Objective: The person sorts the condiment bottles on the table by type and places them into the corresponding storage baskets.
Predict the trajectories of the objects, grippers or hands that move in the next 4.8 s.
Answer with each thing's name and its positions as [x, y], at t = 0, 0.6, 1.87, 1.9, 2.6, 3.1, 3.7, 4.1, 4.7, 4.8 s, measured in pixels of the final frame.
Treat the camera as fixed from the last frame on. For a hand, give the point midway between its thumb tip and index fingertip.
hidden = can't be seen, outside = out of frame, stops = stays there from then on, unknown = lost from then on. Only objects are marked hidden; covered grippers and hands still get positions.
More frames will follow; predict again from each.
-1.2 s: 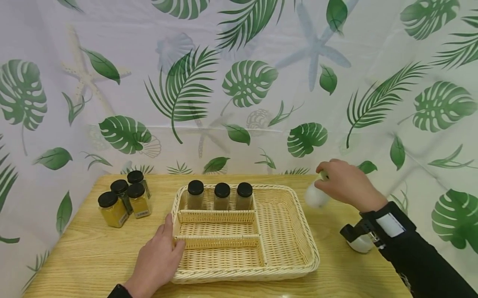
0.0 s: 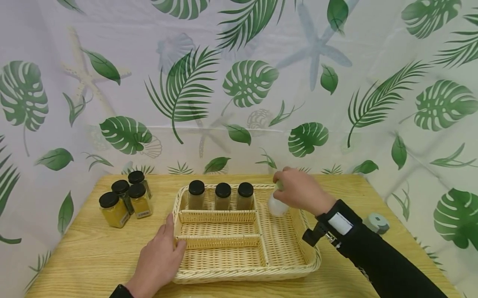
white shaker with blue-gray lid: [372, 229] [372, 229] [372, 229] [372, 229] [372, 229] [372, 229] [368, 235] [366, 235] [360, 232] [358, 231]
right hand: [280, 185] [275, 191] [284, 189] [286, 188] [329, 197] [346, 207] [359, 217] [359, 218] [354, 216] [352, 214]

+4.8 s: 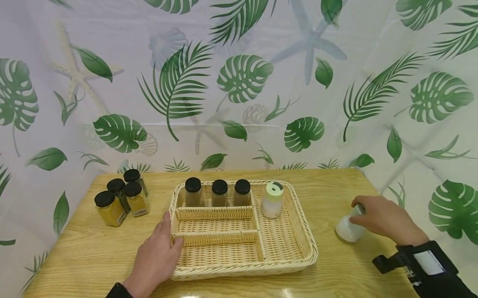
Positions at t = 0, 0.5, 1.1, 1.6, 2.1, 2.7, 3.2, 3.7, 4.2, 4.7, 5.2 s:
white shaker with blue-gray lid: [352, 224] [340, 218] [321, 209] [298, 211] [286, 224] [280, 232] stops
right hand: [348, 208] [336, 202] [318, 194] [297, 196] [284, 209] [278, 218] [275, 218] [279, 205] [301, 194] [296, 198] [298, 198]

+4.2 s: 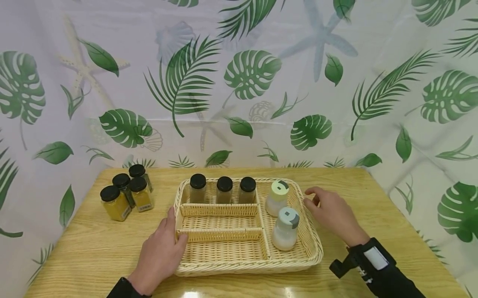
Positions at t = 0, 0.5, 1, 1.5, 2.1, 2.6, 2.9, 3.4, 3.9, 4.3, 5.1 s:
yellow spice jar with black lid: [141, 195] [141, 195] [141, 195] [141, 195] [144, 195] [147, 195] [148, 195] [151, 198] [154, 192] [169, 189] [213, 202]
left hand: [191, 212] [191, 212] [191, 211] [185, 203] [159, 183] [158, 182] [160, 182] [161, 182] [165, 178] [178, 176] [222, 190]

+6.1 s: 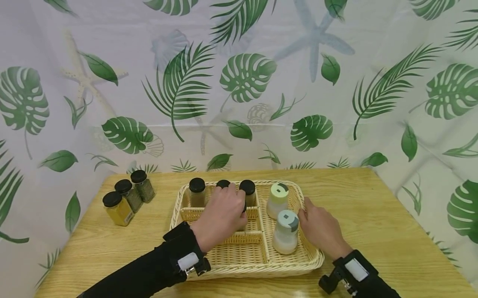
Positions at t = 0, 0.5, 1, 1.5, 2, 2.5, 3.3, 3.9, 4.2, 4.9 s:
left hand: [246, 205] [249, 207] [250, 207] [245, 202] [217, 195] [182, 190] [143, 187] [133, 192] [133, 193] [136, 197]

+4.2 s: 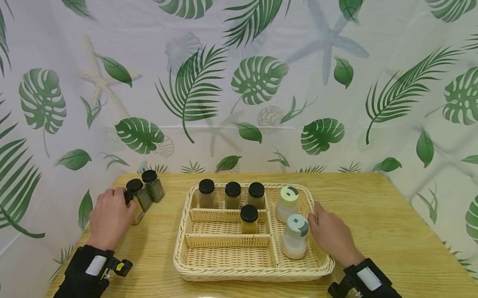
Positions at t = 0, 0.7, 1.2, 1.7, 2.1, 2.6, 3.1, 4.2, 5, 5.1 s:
yellow spice jar with black lid: [134, 209] [135, 212] [144, 206] [161, 203] [175, 202] [194, 206] [206, 212] [214, 219] stops
left hand: [144, 193] [146, 196] [156, 191] [171, 187] [186, 186] [203, 190] [217, 195] [224, 207] [226, 202] [224, 202]

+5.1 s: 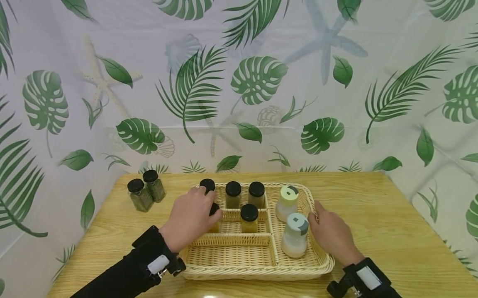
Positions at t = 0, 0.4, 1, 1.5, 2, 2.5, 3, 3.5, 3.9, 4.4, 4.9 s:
green herb jar with black lid: [154, 186] [154, 186] [154, 186] [154, 186] [154, 186] [160, 186] [158, 186] [160, 186] [156, 183] [162, 180] hidden
left hand: [225, 201] [210, 190] [182, 178] [173, 175] [170, 175] [169, 177] [168, 176] [171, 176] [171, 173] [179, 169] [194, 171]

